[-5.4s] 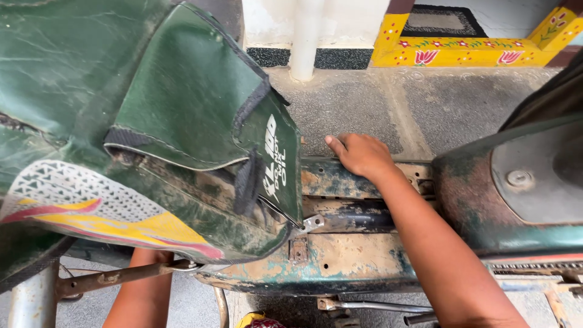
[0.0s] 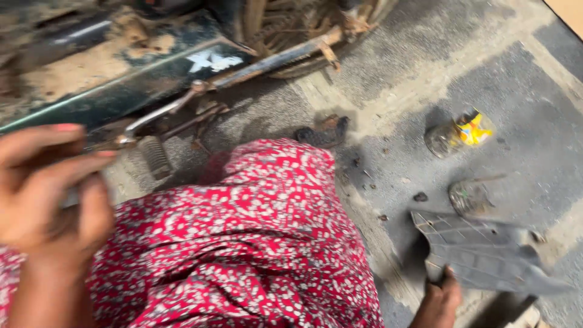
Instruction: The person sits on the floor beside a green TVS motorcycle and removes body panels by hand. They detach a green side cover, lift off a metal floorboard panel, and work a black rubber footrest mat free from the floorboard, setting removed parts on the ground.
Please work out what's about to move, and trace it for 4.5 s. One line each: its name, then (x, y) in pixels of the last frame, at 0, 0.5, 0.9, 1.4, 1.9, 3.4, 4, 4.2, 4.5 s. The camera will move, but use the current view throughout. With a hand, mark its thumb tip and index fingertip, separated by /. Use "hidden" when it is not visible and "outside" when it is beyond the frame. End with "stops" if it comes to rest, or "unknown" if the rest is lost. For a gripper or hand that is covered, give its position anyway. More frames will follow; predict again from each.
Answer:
left hand: (98, 173)/(103, 170) (55, 203)/(46, 189) outside outside outside outside outside outside outside

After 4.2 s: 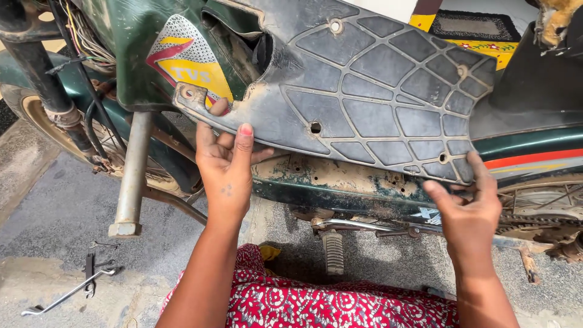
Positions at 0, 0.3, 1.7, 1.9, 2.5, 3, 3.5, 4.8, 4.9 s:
black ribbed rubber footrest mat: (360, 91) (356, 91) (411, 123) (407, 126) (408, 125) (402, 129) (409, 124) (392, 112) (393, 114)
left hand: (245, 127)/(222, 102) (250, 146)/(231, 108) (322, 172)/(315, 165) (328, 182)/(314, 169) (330, 214)/(337, 201) (323, 194)/(324, 180) (322, 191)/(320, 181) (319, 168)/(307, 135) (317, 166)/(309, 138)
right hand: (435, 181)/(467, 154) (459, 171)/(476, 154) (493, 169)/(486, 182) (491, 162)/(486, 181) (488, 167)/(488, 185) (493, 180)/(484, 192) (505, 186)/(494, 192) (533, 202)/(512, 209) (536, 202)/(513, 214)

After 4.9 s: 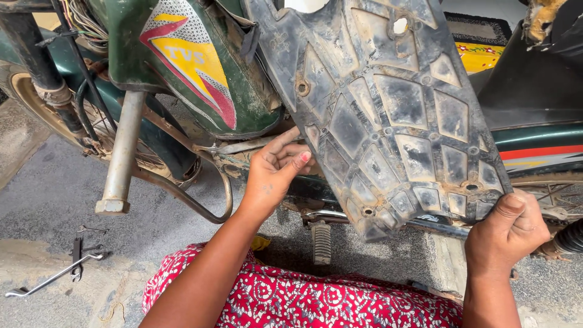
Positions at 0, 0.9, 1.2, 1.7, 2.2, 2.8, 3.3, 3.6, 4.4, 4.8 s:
black ribbed rubber footrest mat: (383, 108) (389, 117) (389, 117) (413, 126) (416, 136) (459, 119) (440, 72) (422, 44) (346, 67) (324, 81)
left hand: (305, 156)/(299, 128) (321, 151)/(320, 133) (321, 151)/(319, 132) (330, 167)/(332, 147) (332, 175)/(334, 156) (301, 156)/(296, 123) (220, 140)/(224, 118) (206, 151)/(210, 130) (241, 160)/(243, 141) (251, 155)/(251, 136)
right hand: (513, 198)/(493, 211) (510, 200)/(490, 209) (510, 200)/(491, 205) (472, 193)/(507, 170) (465, 197)/(490, 172) (471, 207)/(499, 213) (487, 152)/(474, 160) (418, 117)/(441, 126) (374, 138)/(377, 138) (365, 146)/(365, 141)

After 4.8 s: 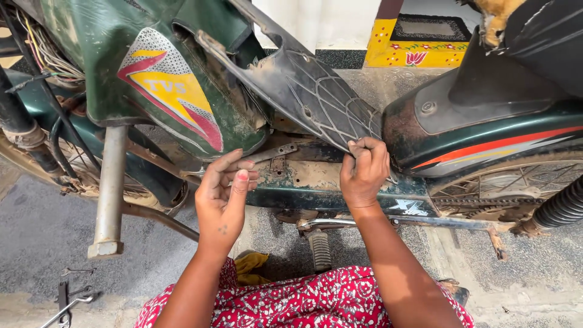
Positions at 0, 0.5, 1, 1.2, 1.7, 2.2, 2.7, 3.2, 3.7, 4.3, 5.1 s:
black ribbed rubber footrest mat: (305, 91) (309, 95) (308, 104) (311, 102) (316, 105) (320, 104) (313, 105) (299, 104) (293, 118) (316, 125) (231, 130)
left hand: (244, 173)/(240, 153) (243, 167)/(235, 146) (238, 154)/(222, 132) (250, 156)/(225, 131) (265, 151)/(251, 119) (271, 150)/(253, 116) (244, 137)/(236, 105) (233, 135)/(224, 110) (229, 135)/(223, 110) (229, 139)/(232, 123) (101, 204)/(84, 193)
right hand: (352, 149)/(352, 145) (352, 156)/(351, 149) (357, 163)/(356, 155) (357, 162)/(356, 155) (356, 167)/(354, 153) (361, 164)/(356, 149) (349, 169)/(350, 146) (311, 161)/(319, 114) (261, 56)/(253, 17) (256, 47)/(261, 9) (98, 44)/outside

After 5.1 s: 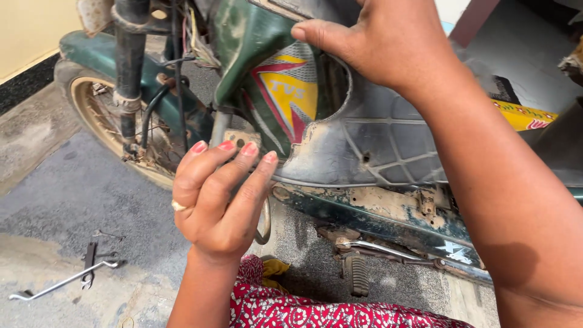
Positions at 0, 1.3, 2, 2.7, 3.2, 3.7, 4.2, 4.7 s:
black ribbed rubber footrest mat: (401, 132) (443, 138) (464, 115) (481, 125) (478, 133) (487, 126) (475, 127) (469, 134)
left hand: (270, 167)/(274, 155) (356, 160)/(355, 134) (353, 125)/(349, 109) (354, 113)/(353, 95) (351, 112)/(353, 96) (347, 115)/(354, 99) (350, 125)/(353, 111) (341, 146)/(346, 134)
right hand: (302, 38)/(339, 5) (383, 55)/(392, 2) (367, 59)/(369, 27) (365, 59)/(365, 33) (359, 73)/(355, 61) (402, 97)/(412, 68) (433, 158)/(426, 125) (430, 171)/(422, 136)

